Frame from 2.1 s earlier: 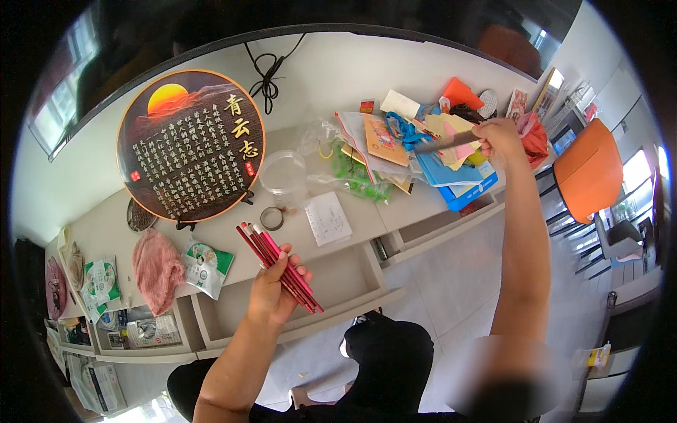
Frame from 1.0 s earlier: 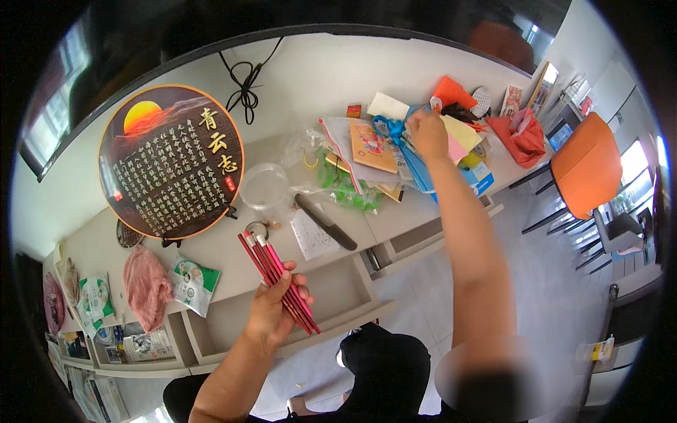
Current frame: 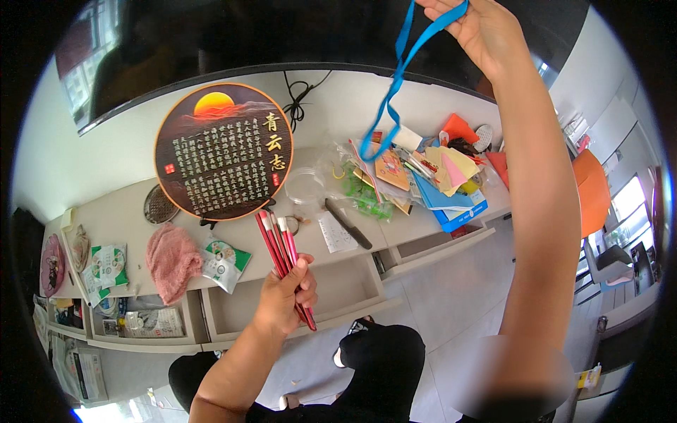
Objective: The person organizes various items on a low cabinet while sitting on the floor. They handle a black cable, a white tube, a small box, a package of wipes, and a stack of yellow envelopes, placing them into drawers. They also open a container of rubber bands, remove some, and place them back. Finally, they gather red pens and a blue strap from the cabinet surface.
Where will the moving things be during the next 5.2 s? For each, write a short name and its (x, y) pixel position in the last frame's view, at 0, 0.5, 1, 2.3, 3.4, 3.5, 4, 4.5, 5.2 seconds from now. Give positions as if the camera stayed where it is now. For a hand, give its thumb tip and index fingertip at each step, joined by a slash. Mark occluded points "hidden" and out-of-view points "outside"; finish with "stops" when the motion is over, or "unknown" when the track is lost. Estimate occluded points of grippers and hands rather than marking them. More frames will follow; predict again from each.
bunch of red and pink pencils: (287, 266) (248, 356) (285, 419) (191, 374) (98, 331) (99, 334) (133, 307) (297, 278) (292, 285)
blue lanyard strap: (400, 69) (335, 301) outside (216, 366) (155, 319) (149, 317) (149, 320) stops
small orange booklet: (390, 167) (390, 167) (390, 167) (390, 167) (390, 167) (390, 167) (390, 167) (390, 167) (403, 153)
left hand: (300, 259)/(309, 259) (266, 374)/(289, 333) outside/(306, 410) (215, 381)/(210, 363) (110, 318)/(107, 315) (96, 317)/(98, 318) (127, 293)/(133, 289) (304, 263)/(312, 262) (301, 274)/(308, 276)
right hand: outside (491, 42)/(389, 86) outside/(282, 396) (209, 341)/(198, 323) (157, 325)/(157, 323) (150, 325)/(151, 322) (183, 326)/(182, 321) (388, 216)/(389, 211) (421, 165)/(423, 159)

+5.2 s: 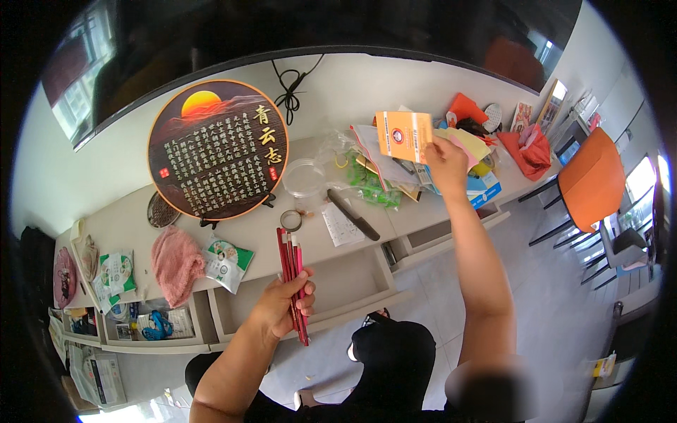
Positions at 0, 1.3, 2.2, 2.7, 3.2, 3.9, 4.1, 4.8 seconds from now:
bunch of red and pink pencils: (293, 283) (226, 308) (298, 290) (299, 285) (314, 306) (297, 293) stops
small orange booklet: (405, 136) (265, 245) stops
bunch of silver and green pens: (417, 147) (417, 147) (411, 146) (354, 213) (316, 294) (314, 294) stops
left hand: (302, 272)/(310, 273) (230, 292)/(235, 293) (306, 281)/(311, 280) (307, 274)/(314, 271) (325, 293)/(332, 286) (304, 275)/(310, 283) stops
right hand: (426, 148)/(427, 142) (277, 254)/(279, 255) (419, 160)/(426, 150) (358, 231)/(364, 223) (321, 313)/(326, 300) (395, 159)/(401, 155) (393, 157)/(400, 154) (405, 135)/(403, 129)

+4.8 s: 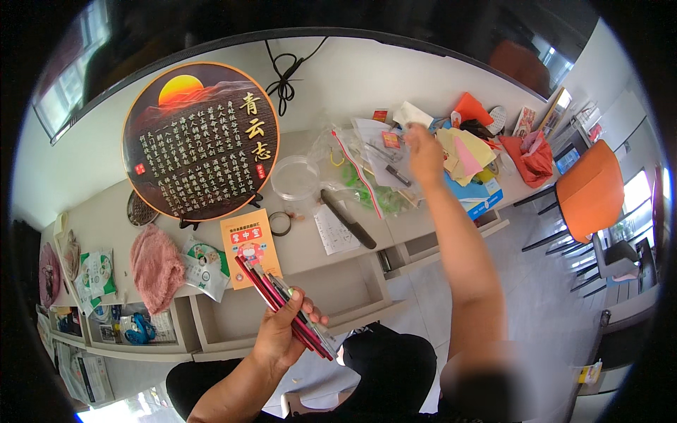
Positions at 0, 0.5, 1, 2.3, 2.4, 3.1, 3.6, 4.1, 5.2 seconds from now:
bunch of red and pink pencils: (282, 308) (282, 307) (276, 314) (203, 393) (202, 396) (200, 404) (175, 399) (192, 404) (172, 407)
bunch of silver and green pens: (300, 313) (296, 318) (286, 338) outside outside outside outside outside outside
clear plastic zip pouch: (376, 167) (379, 170) (400, 118) outside outside outside outside outside outside
translucent grey pen: hidden (410, 157) (409, 145) (379, 379) (373, 382) (233, 377) (236, 379) (248, 390) (295, 399)
left hand: (294, 291)/(301, 300) (296, 293)/(301, 301) (294, 299)/(300, 304) (224, 382)/(210, 385) (221, 385)/(208, 388) (224, 397)/(211, 399) (217, 400)/(202, 404) (237, 403)/(216, 408) (195, 398)/(176, 396)
right hand: (410, 134)/(408, 128) (406, 172)/(415, 169) (434, 139)/(437, 141) (338, 387)/(335, 371) (330, 391)/(328, 376) (233, 401)/(248, 394) (228, 402)/(234, 391) (241, 405)/(248, 392) (287, 420)/(295, 414)

